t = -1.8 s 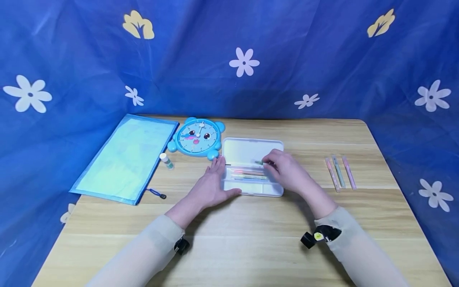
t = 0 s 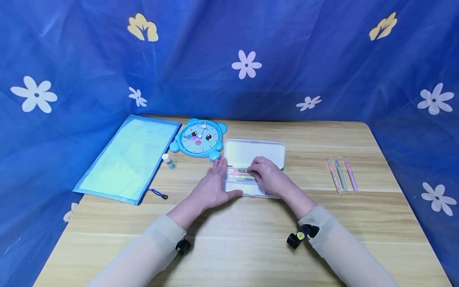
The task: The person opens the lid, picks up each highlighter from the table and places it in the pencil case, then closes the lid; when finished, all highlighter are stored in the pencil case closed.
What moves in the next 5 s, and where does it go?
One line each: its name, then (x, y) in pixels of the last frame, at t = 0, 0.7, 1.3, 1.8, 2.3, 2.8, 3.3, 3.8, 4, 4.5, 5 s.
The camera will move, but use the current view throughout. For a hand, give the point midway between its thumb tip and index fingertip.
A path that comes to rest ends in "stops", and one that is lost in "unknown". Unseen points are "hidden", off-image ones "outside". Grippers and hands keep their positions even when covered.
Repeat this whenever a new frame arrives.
orange highlighter: (334, 176) (334, 176) (334, 176) (334, 176) (334, 174) (330, 170) (322, 166) (301, 165) (288, 166) (253, 176) (242, 186)
right hand: (237, 173) (252, 170) (293, 167) (320, 167) (321, 173) (318, 171) (307, 164) (287, 164) (274, 166) (242, 177) (228, 188)

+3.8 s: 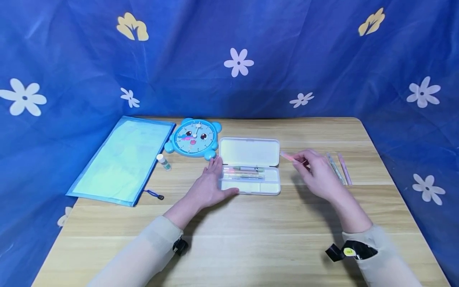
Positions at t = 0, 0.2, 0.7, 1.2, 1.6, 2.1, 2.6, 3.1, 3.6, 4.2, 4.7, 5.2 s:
orange highlighter: (295, 161) (282, 162) (248, 174) (237, 184) (236, 186) (240, 187) stops
blue highlighter: (335, 169) (335, 169) (335, 169) (335, 169) (335, 169) (335, 169) (335, 169) (334, 166) (334, 165) (331, 165) (321, 160) (295, 165)
right hand: (282, 161) (269, 163) (238, 175) (224, 186) (225, 188) (232, 183) (253, 177) (301, 163) (321, 165) (321, 165) (309, 160) (283, 167)

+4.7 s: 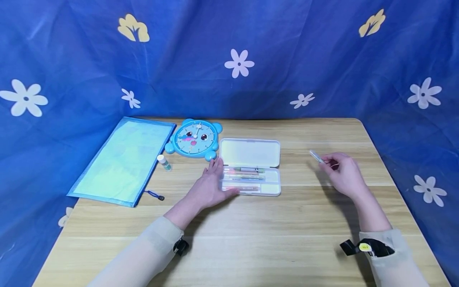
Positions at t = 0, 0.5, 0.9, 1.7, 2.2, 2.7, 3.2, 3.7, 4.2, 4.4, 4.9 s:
blue highlighter: (321, 161) (295, 166) (265, 171) (234, 183) (235, 184) (240, 184) stops
right hand: (309, 161) (284, 168) (253, 174) (222, 185) (222, 187) (236, 182) (287, 172) (330, 164) (336, 168) (334, 168) (334, 162)

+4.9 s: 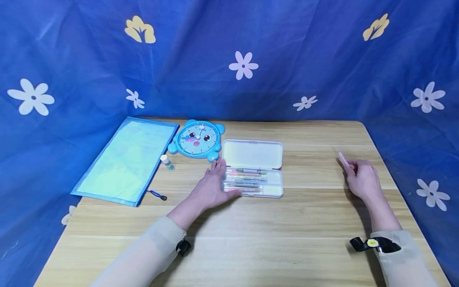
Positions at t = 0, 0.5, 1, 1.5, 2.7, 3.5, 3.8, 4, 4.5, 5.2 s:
pinkish-purple highlighter: (347, 166) (328, 162) (298, 165) (258, 174) (238, 187) (239, 188) stops
right hand: (337, 165) (314, 161) (285, 165) (246, 177) (226, 189) (229, 188) (237, 182) (244, 177) (269, 162) (274, 151)

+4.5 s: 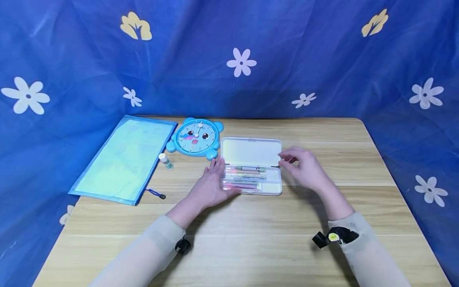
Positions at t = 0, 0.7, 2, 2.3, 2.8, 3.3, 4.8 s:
white pencil case with hinged lid: (252, 166) (252, 166) (252, 167) (251, 167) (251, 170) (251, 173) (251, 178)
right hand: (268, 160) (273, 149) (270, 151) (270, 153) (272, 158) (272, 162) (270, 175)

